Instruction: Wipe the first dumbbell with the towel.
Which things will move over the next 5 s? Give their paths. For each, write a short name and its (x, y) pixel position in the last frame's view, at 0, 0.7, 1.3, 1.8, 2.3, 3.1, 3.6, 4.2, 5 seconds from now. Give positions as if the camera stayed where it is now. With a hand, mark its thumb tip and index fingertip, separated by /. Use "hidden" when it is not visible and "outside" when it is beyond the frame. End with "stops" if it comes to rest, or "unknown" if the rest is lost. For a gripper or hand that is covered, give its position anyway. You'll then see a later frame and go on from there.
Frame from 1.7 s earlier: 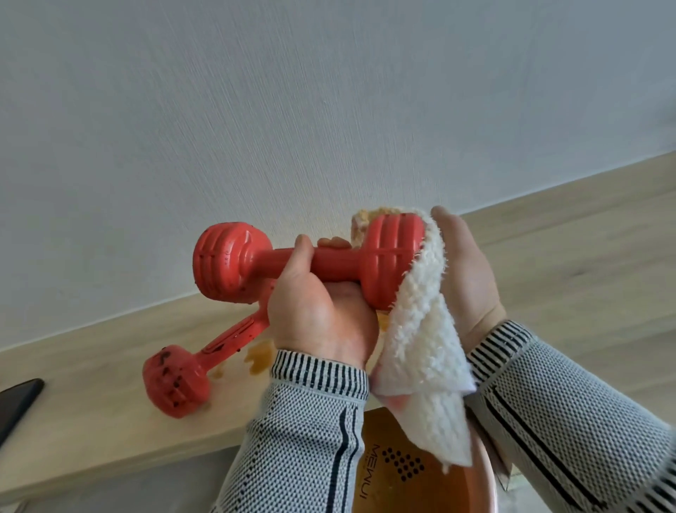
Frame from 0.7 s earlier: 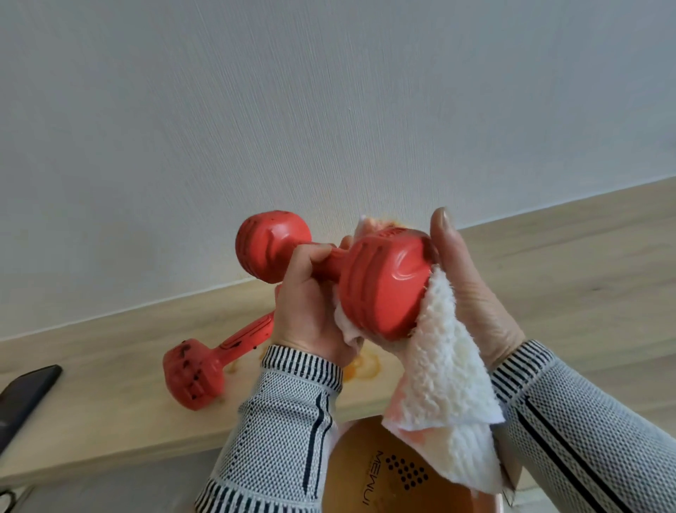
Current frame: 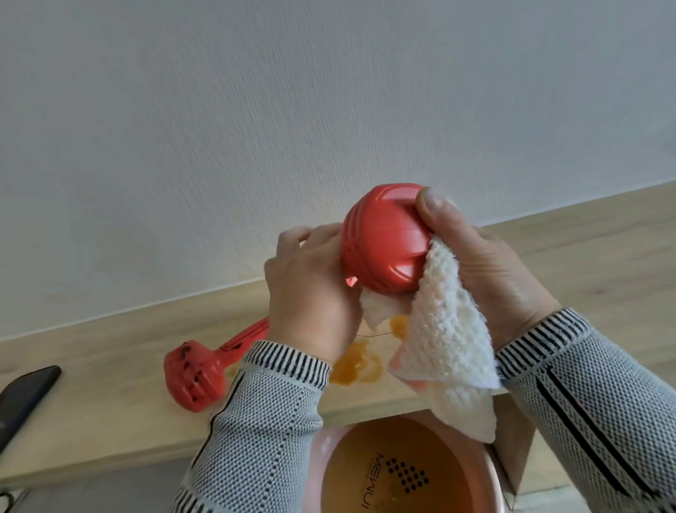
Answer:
red dumbbell: (364, 249) (240, 274) (273, 273) (278, 272) (280, 271) (273, 275) (277, 279) (275, 280) (266, 276)
white and pink towel: (444, 333) (462, 316) (407, 358) (385, 361) (371, 367) (356, 371) (408, 364) (400, 404) (324, 341)
left hand: (356, 269)/(364, 266) (237, 241)/(233, 245) (298, 252)/(305, 261) (305, 252)/(309, 259) (312, 253)/(311, 261) (307, 250)/(305, 269) (312, 258)/(309, 274) (269, 228)/(283, 262) (296, 245)/(301, 264)
right hand: (425, 205)/(373, 229) (460, 241)/(429, 250) (355, 288)/(369, 287) (350, 319)/(334, 316) (336, 337)/(326, 337) (325, 348)/(329, 349) (352, 312)/(356, 315) (366, 325)/(351, 345) (320, 337)/(318, 337)

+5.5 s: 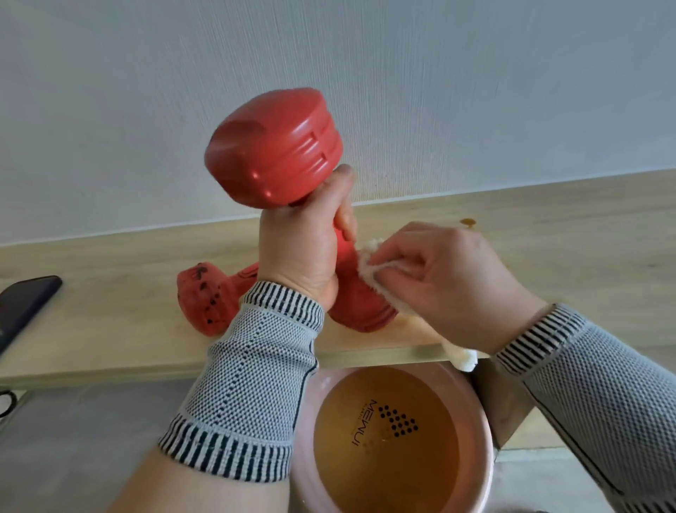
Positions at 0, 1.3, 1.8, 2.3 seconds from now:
red dumbbell: (312, 201) (375, 249) (317, 199) (260, 200)
white and pink towel: (391, 291) (471, 326) (359, 263) (452, 258)
left hand: (363, 178)/(347, 217) (428, 230)/(399, 247) (317, 153)/(327, 178) (244, 173)/(250, 174)
right hand: (371, 267)/(367, 269) (387, 280)/(395, 292) (364, 289)/(358, 296) (442, 179)/(439, 193)

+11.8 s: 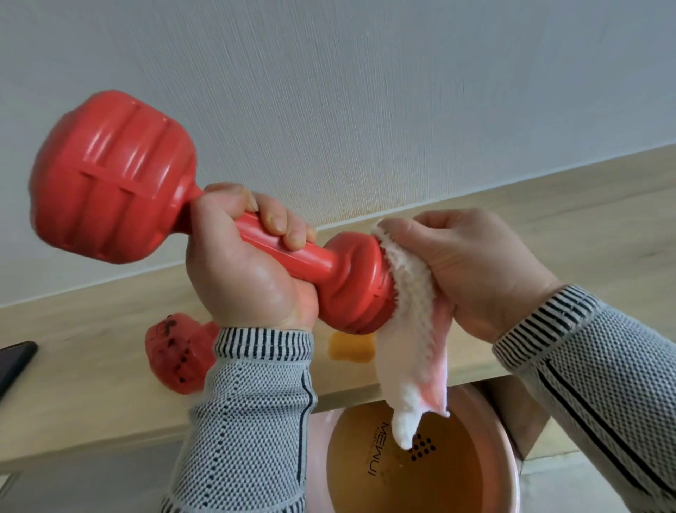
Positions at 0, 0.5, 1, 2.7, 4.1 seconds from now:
red dumbbell: hidden hidden (296, 229) (273, 253) (290, 264)
white and pink towel: (412, 328) (418, 335) (434, 348) (466, 317) (469, 346)
right hand: (375, 229)/(380, 248) (374, 242)/(382, 279) (399, 258)/(397, 300) (424, 214)/(442, 218) (413, 241)/(401, 245)

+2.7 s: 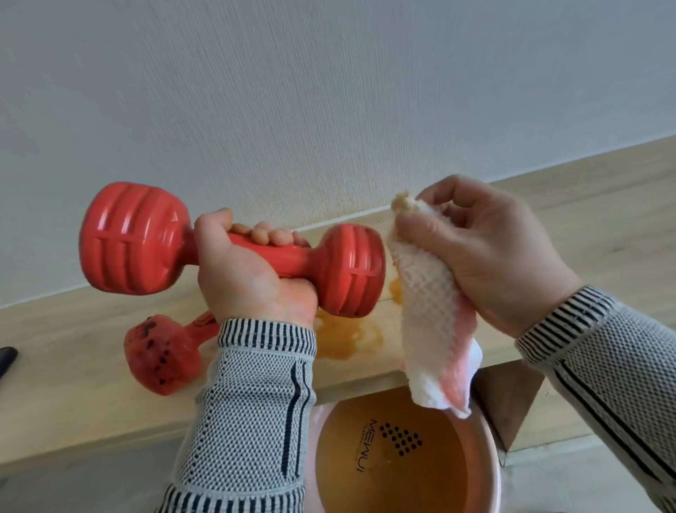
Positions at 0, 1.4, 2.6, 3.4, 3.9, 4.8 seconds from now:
red dumbbell: (248, 254) (266, 264) (253, 267) (254, 245) stops
white and pink towel: (433, 312) (433, 340) (413, 344) (402, 358) (414, 349) (399, 355)
left hand: (229, 201)/(249, 227) (258, 215)/(254, 237) (249, 222)/(244, 243) (241, 197)/(256, 217) (244, 198)/(257, 220) (240, 198)/(252, 222)
right hand: (392, 214)/(410, 217) (380, 240)/(369, 244) (357, 247)/(351, 253) (348, 267)/(337, 268) (363, 244)/(348, 246) (353, 269)/(340, 269)

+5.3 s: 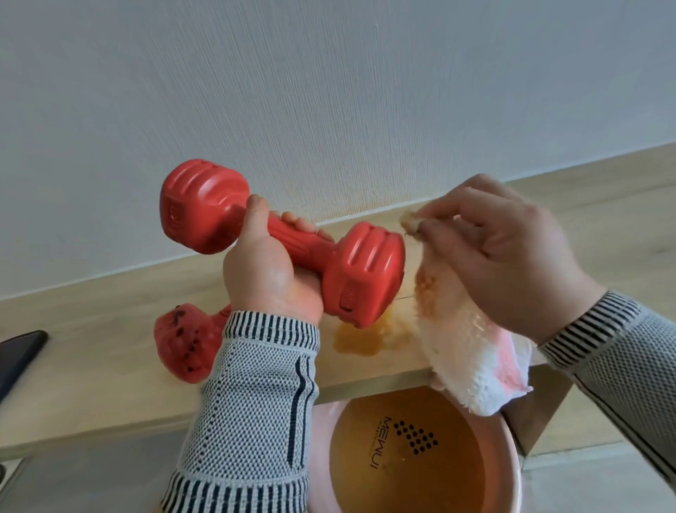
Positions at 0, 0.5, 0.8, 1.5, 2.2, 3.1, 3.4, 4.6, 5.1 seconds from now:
white and pink towel: (463, 333) (438, 354) (447, 350) (453, 339) (450, 340) (443, 349) (433, 357) (441, 338) (441, 340)
left hand: (265, 189)/(279, 214) (268, 193)/(282, 217) (274, 198)/(287, 220) (272, 189)/(287, 215) (273, 184)/(284, 208) (271, 197)/(282, 220) (265, 199)/(279, 220) (269, 197)/(274, 207) (276, 201)/(280, 207)
right hand: (424, 217)/(416, 219) (379, 267)/(370, 270) (390, 263)/(382, 264) (393, 251)/(394, 244) (396, 238)/(395, 237) (379, 252)/(364, 252) (366, 287)/(371, 251) (403, 242)/(381, 231) (394, 238)/(377, 234)

